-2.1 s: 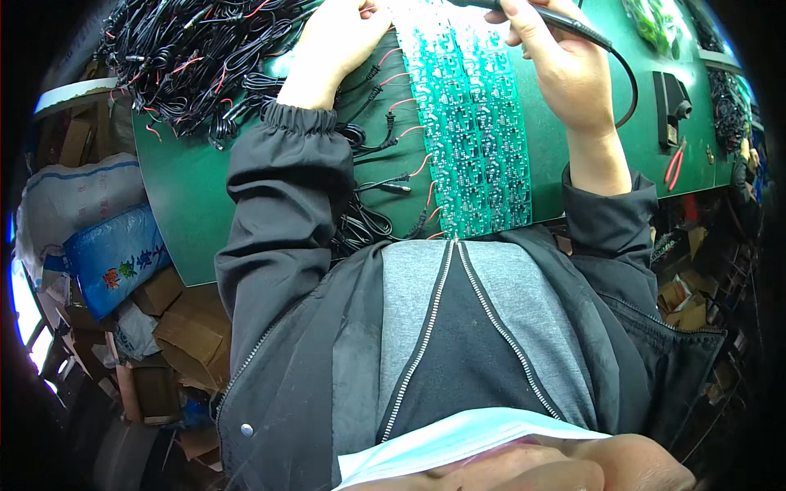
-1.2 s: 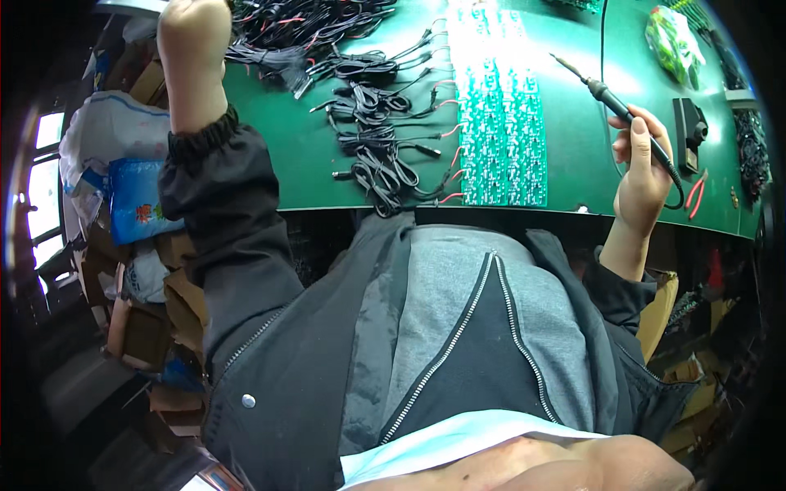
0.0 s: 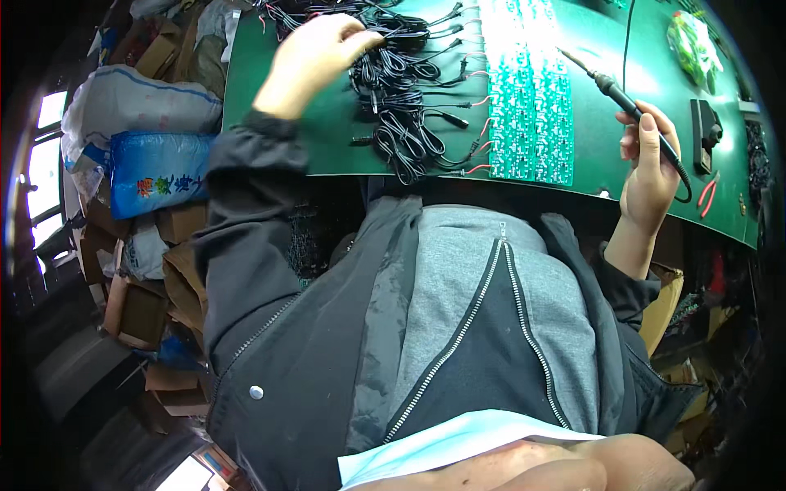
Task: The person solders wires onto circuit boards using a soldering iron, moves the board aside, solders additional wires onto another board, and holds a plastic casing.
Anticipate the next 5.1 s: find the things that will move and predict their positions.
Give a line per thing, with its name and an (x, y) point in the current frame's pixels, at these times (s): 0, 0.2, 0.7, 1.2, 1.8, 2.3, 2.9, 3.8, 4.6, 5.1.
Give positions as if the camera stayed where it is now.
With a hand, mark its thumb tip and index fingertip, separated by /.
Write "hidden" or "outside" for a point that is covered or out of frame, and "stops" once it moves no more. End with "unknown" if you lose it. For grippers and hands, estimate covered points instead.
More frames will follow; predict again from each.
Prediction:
black soldering iron: (620, 98) (631, 107) (617, 106) (628, 110) (629, 112) (630, 116) (626, 113) (619, 109) (636, 127) (622, 116)
bunch of black cables with red leads: (314, 80) (299, 88) (269, 107) (306, 58) (364, 100) (376, 100) (255, 76) (333, 64) (309, 43) (265, 5)
left hand: (379, 40)/(363, 35) (336, 58)/(323, 33) (340, 46)/(338, 46) outside (394, 49)/(376, 23) (419, 37)/(406, 29) (249, 1)/outside outside/(292, 13) outside outside
right hand: (651, 117)/(639, 101) (661, 133)/(649, 115) (647, 125)/(634, 108) (657, 130)/(645, 114) (657, 136)/(645, 117) (658, 139)/(647, 121) unknown

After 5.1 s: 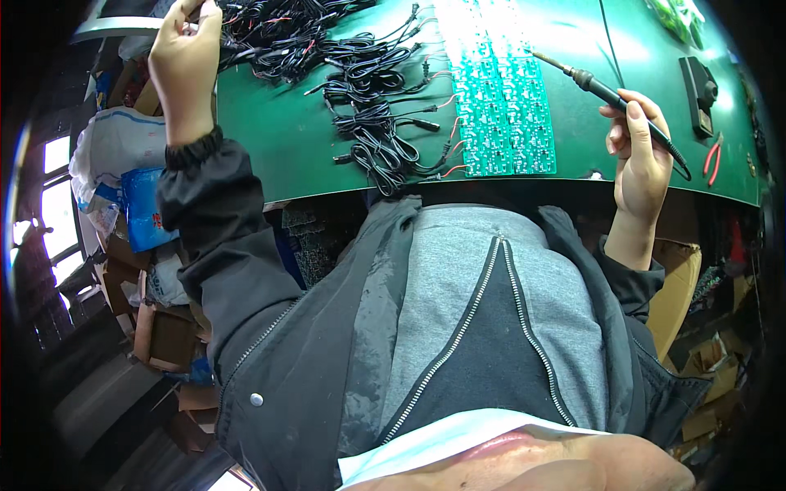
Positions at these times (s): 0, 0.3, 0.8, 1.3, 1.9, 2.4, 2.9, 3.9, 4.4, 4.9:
black soldering iron: (599, 91) (587, 85) (608, 102) (615, 115) (563, 114) (551, 118) (551, 119) (551, 133) (609, 164) (577, 195)
bunch of black cables with red leads: (231, 49) (373, 147) (351, 132) (347, 118) (465, 148) (480, 150) (482, 148) (487, 145) (488, 147) (482, 152)
left hand: (209, 5)/outside (403, 95)/(420, 59) (363, 54)/(356, 47) (343, 44)/(348, 35) (494, 150)/(496, 142) (505, 158)/(509, 144) (502, 157)/(508, 143) (507, 154)/(508, 138) (504, 151)/(507, 140) (492, 159)/(491, 146)

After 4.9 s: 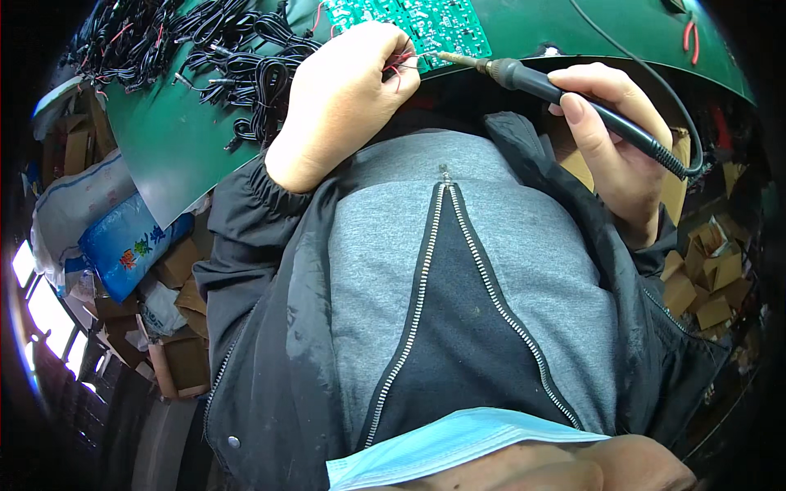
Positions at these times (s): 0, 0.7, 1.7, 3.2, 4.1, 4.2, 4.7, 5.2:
black soldering iron: (548, 90) (546, 96) (565, 88) (582, 73) (482, 13) (478, 16) (567, 24) (550, 58)
bunch of black cables with red leads: (395, 63) (405, 67) (402, 72) (376, 60) (385, 47) (384, 42) (377, 40) (372, 38)
left hand: (411, 67)/(405, 51) (421, 70)/(413, 54) (416, 62)/(421, 50) (392, 39)/(397, 26) (420, 55)/(417, 42) (420, 47)/(414, 38) (405, 40)/(390, 35) (400, 31)/(381, 35)
right hand: (564, 102)/(555, 78) (560, 101)/(548, 79) (583, 101)/(575, 77) (605, 86)/(596, 62) (453, 42)/outside (456, 43)/outside (529, 34)/outside (581, 69)/(567, 43)

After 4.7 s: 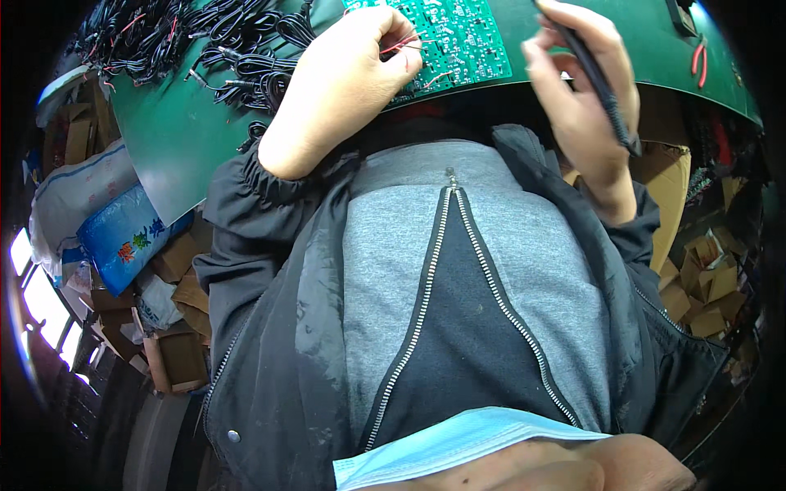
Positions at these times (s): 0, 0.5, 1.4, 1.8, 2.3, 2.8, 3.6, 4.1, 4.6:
black soldering iron: (574, 42) (556, 73) (544, 76) (547, 75) (571, 65) (560, 81) (562, 77) (579, 47) (582, 49)
bunch of black cables with red leads: (392, 48) (387, 45) (393, 40) (393, 40) (388, 54) (408, 55) (410, 55) (335, 89) (329, 85)
left hand: (418, 49)/(404, 43) (414, 40)/(394, 42) (417, 42)/(401, 42) (416, 42)/(402, 42) (423, 52)/(422, 39) (426, 54)/(420, 48) (430, 55)/(424, 49) (389, 4)/outside (362, 18)/(372, 17)
right hand: (537, 49)/(543, 6) (584, 85)/(573, 59) (553, 83)/(542, 59) (557, 84)/(546, 59) (595, 76)/(585, 53) (585, 93)/(577, 70) (588, 90)/(577, 68) (609, 63)/(599, 37) (612, 64)/(603, 39)

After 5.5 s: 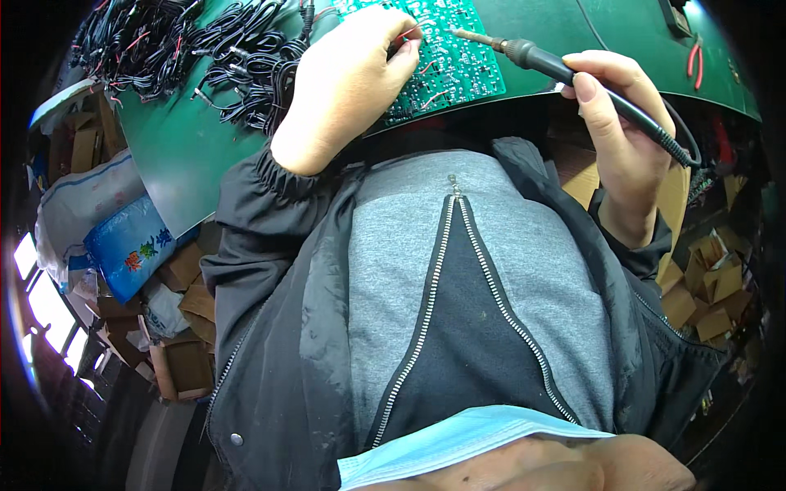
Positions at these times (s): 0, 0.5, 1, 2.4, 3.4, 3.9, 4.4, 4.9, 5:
black soldering iron: (554, 69) (541, 72) (561, 61) (534, 66) (566, 44) (568, 46) (545, 48) (541, 64) (541, 62)
bunch of black cables with red leads: (400, 39) (401, 42) (404, 42) (402, 37) (356, 96) (375, 32) (400, 30) (406, 39) (407, 40)
left hand: (420, 43)/(417, 30) (427, 51)/(413, 46) (425, 50)/(409, 45) (421, 36)/(407, 33) (400, 4)/(385, 2) (406, 21)/(398, 15) (420, 18)/(406, 15) unknown
right hand: (584, 79)/(575, 61) (564, 81)/(555, 62) (586, 77)/(579, 53) (557, 75)/(549, 56) (594, 58)/(584, 37) (594, 60)/(586, 39) (571, 58)/(563, 38) (564, 74)/(556, 52) (563, 71)/(555, 51)

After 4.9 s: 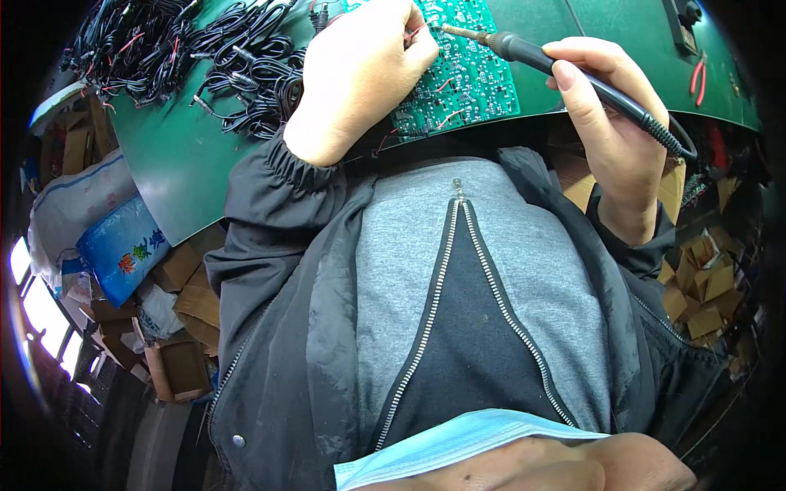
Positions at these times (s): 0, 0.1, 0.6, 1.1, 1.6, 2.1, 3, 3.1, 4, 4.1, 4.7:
black soldering iron: (540, 61) (540, 60) (540, 52) (550, 39) (543, 33) (528, 35) (527, 32) (525, 30) (518, 27) (518, 27) (530, 23)
bunch of black cables with red leads: (406, 35) (407, 37) (407, 33) (393, 19) (395, 23) (399, 23) (396, 16) stops
right hand: (563, 72)/(555, 50) (562, 69)/(554, 50) (558, 67)/(551, 47) (573, 51)/(566, 26) (568, 44)/(558, 21) (545, 43)/(535, 23) (550, 38)/(539, 18) (545, 37)/(533, 17) (535, 36)/(526, 16) (535, 37)/(525, 16) (556, 31)/(544, 8)

